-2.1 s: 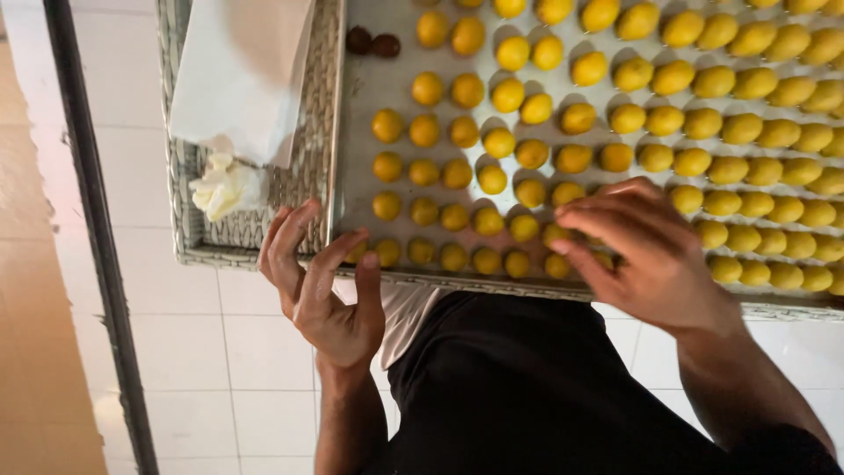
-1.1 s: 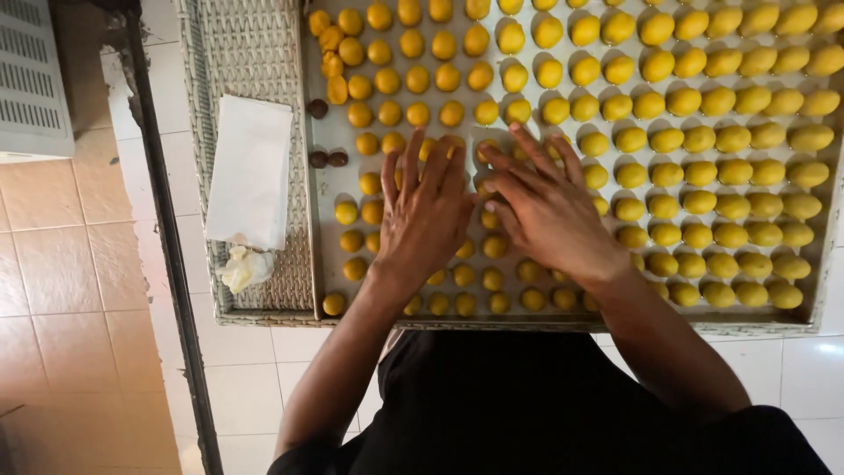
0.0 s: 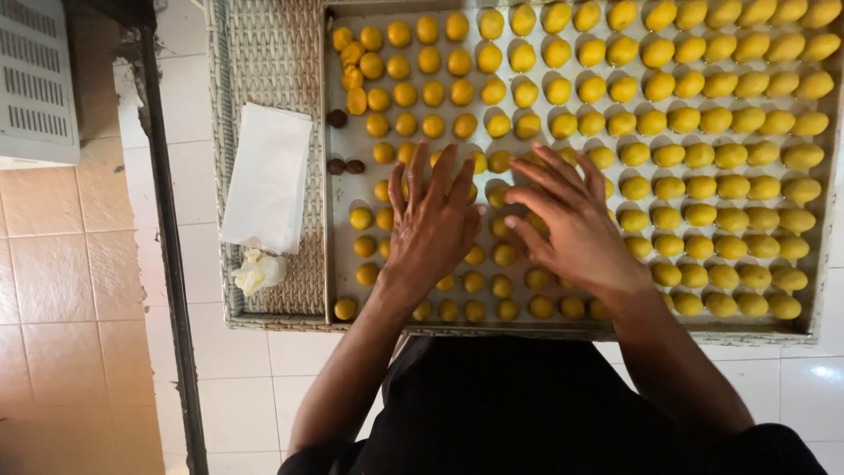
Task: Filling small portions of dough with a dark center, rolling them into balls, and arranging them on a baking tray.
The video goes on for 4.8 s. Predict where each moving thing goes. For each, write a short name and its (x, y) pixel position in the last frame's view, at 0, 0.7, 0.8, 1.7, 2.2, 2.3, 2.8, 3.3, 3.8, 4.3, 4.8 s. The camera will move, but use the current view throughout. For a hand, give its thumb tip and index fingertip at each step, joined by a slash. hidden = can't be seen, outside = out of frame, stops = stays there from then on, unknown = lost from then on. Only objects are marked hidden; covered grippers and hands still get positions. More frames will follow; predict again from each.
dark brown filling ball: (335, 166) (335, 166) (335, 166) (335, 166) (335, 166) (335, 166) (331, 178) (328, 190) (327, 194) (335, 197) (334, 197)
left hand: (477, 210)/(470, 164) (413, 212)/(402, 160) (429, 209)/(418, 159) (436, 202)/(423, 164) (408, 202)/(393, 157) (361, 196)/(354, 149) (332, 195)/(339, 161) (310, 206)/(321, 175) (327, 206)/(320, 189) (338, 216)/(331, 189) (337, 212)/(333, 186)
right hand: (505, 220)/(507, 201) (759, 158)/outside (804, 163)/outside (820, 176)/outside (801, 165)/outside (801, 159)/(833, 161) (783, 176)/(780, 201) (773, 155)/(753, 197) (697, 165)/(735, 154) (633, 177)/(654, 166) (630, 179)/(653, 158)

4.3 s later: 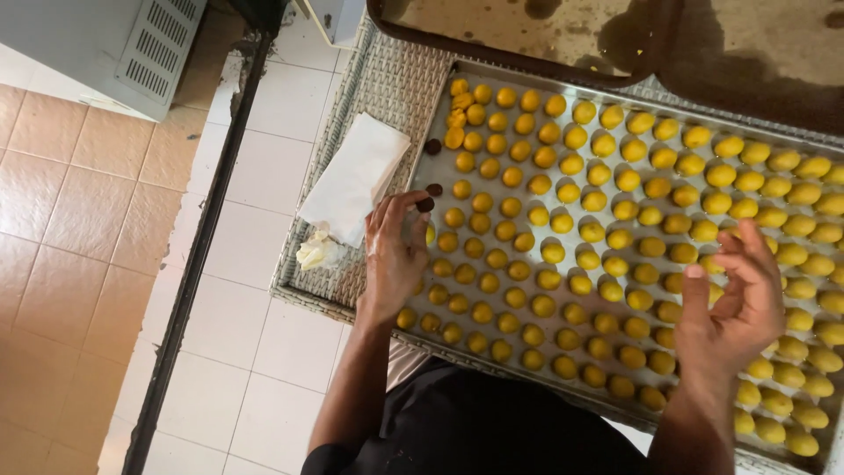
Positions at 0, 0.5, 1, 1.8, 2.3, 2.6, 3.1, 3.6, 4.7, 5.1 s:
flattened yellow dough piece: (454, 137) (454, 137) (454, 137) (454, 137) (454, 137) (454, 137) (454, 137) (454, 137) (475, 159) (546, 250)
dark brown filling ball: (425, 205) (424, 205) (431, 207) (433, 203) (451, 214) (456, 218) (456, 224) (409, 247) (413, 210) (422, 200)
left hand: (421, 221)/(427, 196) (423, 217)/(429, 195) (427, 218)/(437, 198) (434, 214)/(435, 192) (450, 222)/(447, 207) (459, 225)/(456, 207) (466, 232)/(459, 211) (420, 253)/(410, 234) (421, 220)/(414, 202) (421, 212)/(421, 187)
right hand: (695, 263)/(717, 258) (693, 263)/(717, 252) (698, 268)/(716, 257) (712, 279)/(734, 265) (703, 283)/(726, 264) (669, 284)/(685, 262) (599, 278)/(611, 252) (505, 214)/(504, 187) (470, 161)/(469, 146) (540, 253)/(547, 238)

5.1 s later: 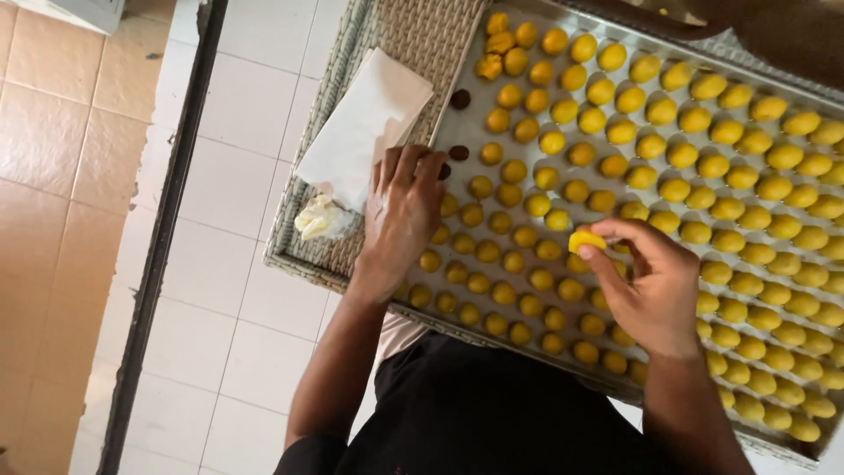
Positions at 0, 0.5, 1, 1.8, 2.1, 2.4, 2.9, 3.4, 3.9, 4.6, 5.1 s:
flattened yellow dough piece: (587, 241) (456, 279) (425, 278) (444, 273) (453, 286) (465, 280) (454, 285) (444, 293) (454, 290) (436, 298) (357, 279)
left hand: (439, 183)/(442, 154) (412, 226)/(494, 184) (377, 231)/(446, 204) (402, 239)/(495, 236) (429, 250)/(515, 262) (435, 245)/(514, 260) (413, 246)/(503, 277) (437, 257)/(502, 282) (453, 275)/(508, 269) (431, 290)/(490, 281) (326, 257)/(367, 217)
right hand: (582, 246)/(591, 228) (454, 283)/(453, 267) (444, 266)/(474, 210) (442, 264)/(428, 234) (457, 274)/(448, 239) (462, 299)/(455, 234) (448, 288)/(455, 232) (449, 282)/(453, 231) (453, 294)/(446, 239) (433, 306)/(431, 242) (464, 163)/(448, 139)

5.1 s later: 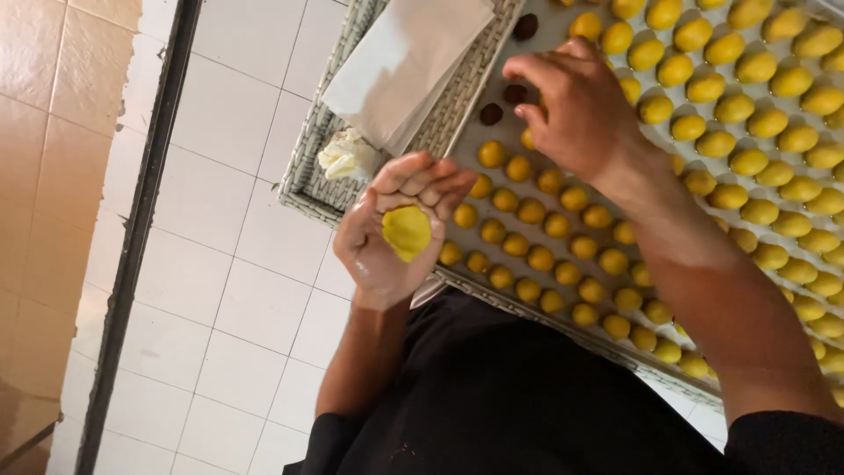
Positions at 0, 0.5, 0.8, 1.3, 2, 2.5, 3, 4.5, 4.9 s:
flattened yellow dough piece: (406, 231) (394, 224) (380, 235) (370, 246) (476, 276) (595, 288) (612, 261) (676, 248) (675, 248)
dark brown filling ball: (514, 94) (494, 144) (384, 230) (372, 244) (482, 278) (604, 295) (615, 252) (699, 248) (694, 249)
left hand: (370, 202)/(425, 159) (357, 183)/(408, 124) (359, 187)/(424, 130) (383, 202)/(425, 149) (494, 237)/(547, 198) (576, 202)/(638, 200) (584, 189)/(629, 181) (674, 258)/(669, 232) (676, 264)/(658, 231)
right hand: (521, 107)/(510, 75) (496, 143)/(501, 131) (395, 232)/(389, 238) (389, 238)/(373, 252) (472, 298)/(491, 300) (597, 324)/(614, 316) (638, 268)/(642, 252) (667, 273)/(724, 239) (670, 257)/(720, 235)

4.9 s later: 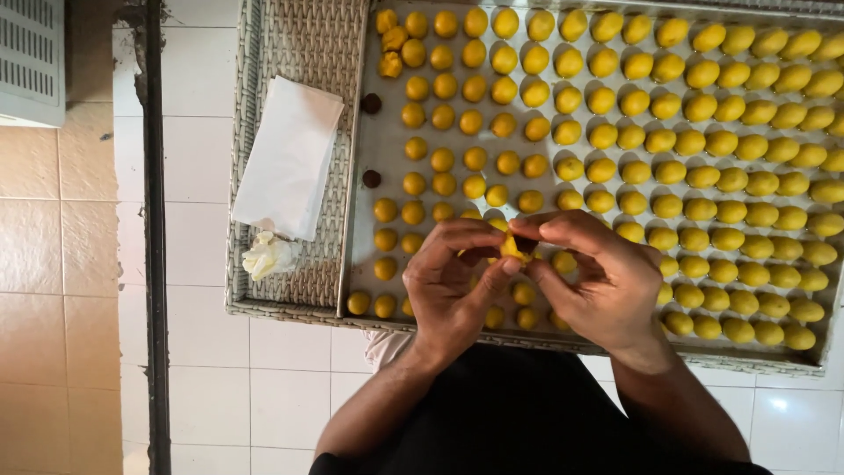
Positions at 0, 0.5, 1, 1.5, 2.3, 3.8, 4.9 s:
flattened yellow dough piece: (514, 247) (518, 240) (524, 241) (516, 240) (513, 237) (511, 230) (518, 238)
left hand: (516, 260)/(498, 237) (513, 246)/(496, 224) (509, 251)/(515, 229) (504, 249)/(502, 219) (515, 250)/(507, 221) (506, 236)/(507, 214) (500, 226)/(504, 216)
right hand: (519, 254)/(540, 224) (519, 253)/(557, 219) (521, 249)/(556, 219) (535, 255)/(570, 221) (527, 251)/(557, 249) (510, 243)/(539, 224) (504, 252)/(537, 239)

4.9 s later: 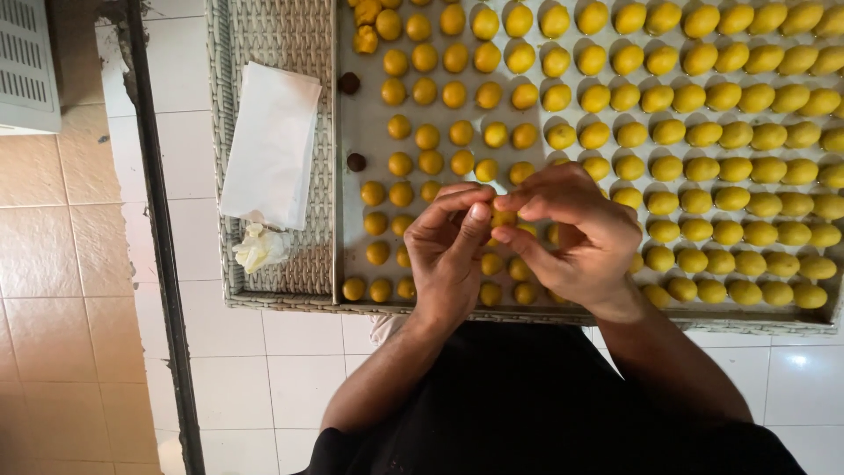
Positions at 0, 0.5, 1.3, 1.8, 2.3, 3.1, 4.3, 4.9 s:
flattened yellow dough piece: (502, 215) (500, 216) (506, 215) (502, 214) (499, 200) (502, 201) (513, 198) (519, 202)
left hand: (483, 203)/(488, 193) (492, 218)/(488, 197) (489, 217)/(491, 190) (486, 209)/(500, 188) (491, 214)/(500, 191) (485, 208)/(497, 192) (502, 216)/(488, 186) (507, 216)/(493, 188)
right hand: (488, 231)/(521, 214) (496, 226)/(523, 215) (513, 223)/(528, 206) (488, 233)/(512, 204) (502, 211)/(523, 207) (492, 216)/(524, 210) (536, 223)/(571, 225) (541, 229)/(569, 235)

